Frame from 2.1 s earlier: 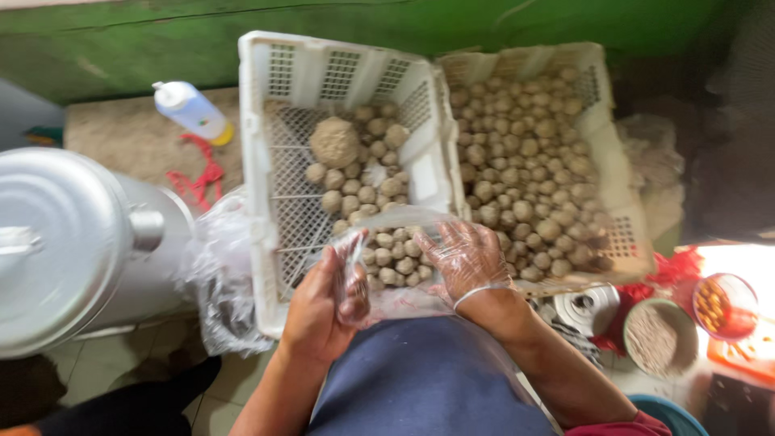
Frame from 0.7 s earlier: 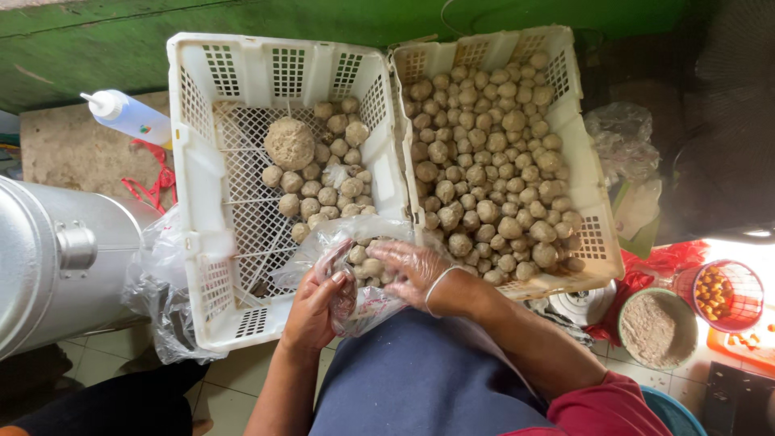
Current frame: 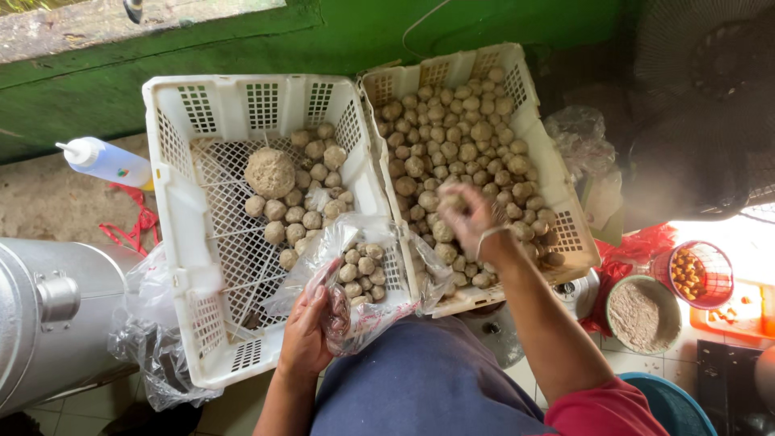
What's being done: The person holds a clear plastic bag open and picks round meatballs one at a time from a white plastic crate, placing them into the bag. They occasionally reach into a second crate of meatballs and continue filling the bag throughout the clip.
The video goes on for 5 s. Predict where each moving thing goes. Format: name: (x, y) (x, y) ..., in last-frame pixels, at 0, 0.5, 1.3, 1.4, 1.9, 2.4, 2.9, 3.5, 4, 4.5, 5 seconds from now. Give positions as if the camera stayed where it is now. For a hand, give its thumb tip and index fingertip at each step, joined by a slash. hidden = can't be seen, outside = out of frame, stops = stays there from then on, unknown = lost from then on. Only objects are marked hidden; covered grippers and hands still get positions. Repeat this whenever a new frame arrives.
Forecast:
clear plastic bag: (361, 283) (345, 286) (350, 287) (348, 285) (356, 283) (348, 281) (351, 280) (349, 282) (351, 279) (350, 286) (355, 280)
small round meatball: (451, 203) (365, 267) hidden hidden hidden hidden hidden hidden hidden hidden hidden
left hand: (324, 289)/(336, 262) (305, 287)/(323, 262) (308, 287)/(328, 265) (308, 287)/(327, 264) (308, 287)/(327, 262) (311, 283)/(329, 257) (308, 284)/(326, 258) (305, 289)/(319, 262) stops
right hand: (442, 209)/(437, 199) (382, 286)/(366, 268) (498, 195)/(489, 187) (472, 198)/(467, 186) (469, 198)/(465, 185) (399, 276)/(385, 254) (491, 197)/(474, 185) (422, 189)/(414, 180) (436, 213)/(428, 206) (393, 194)/(395, 198) (436, 182)/(437, 175)

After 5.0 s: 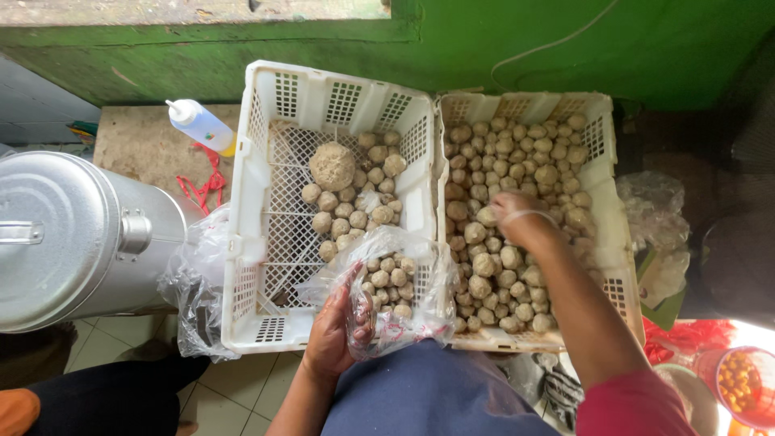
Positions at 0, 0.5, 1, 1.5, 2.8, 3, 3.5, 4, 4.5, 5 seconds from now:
right hand: (492, 214)/(494, 207) (426, 245)/(421, 234) (473, 202)/(463, 192) (445, 291)/(434, 284) (400, 295)/(384, 274) (469, 200)/(464, 191) (482, 216)/(475, 203) (487, 201)/(477, 191) (509, 206)/(503, 198) (481, 213)/(474, 199)

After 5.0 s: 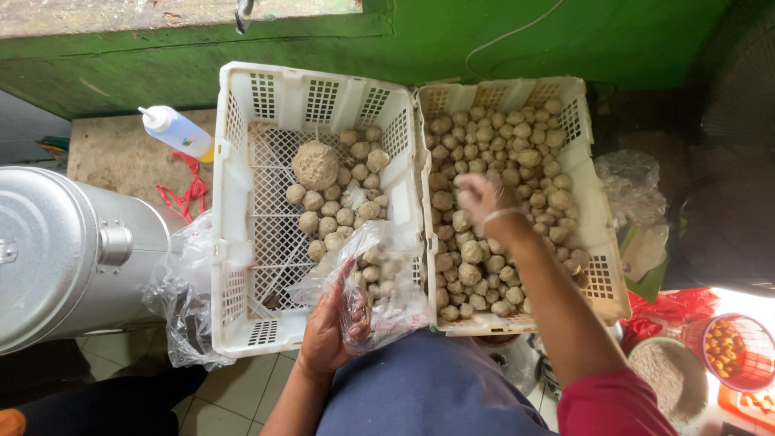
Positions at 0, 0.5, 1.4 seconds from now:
right hand: (465, 202)/(458, 189) (492, 214)/(493, 199) (482, 181)/(480, 169)

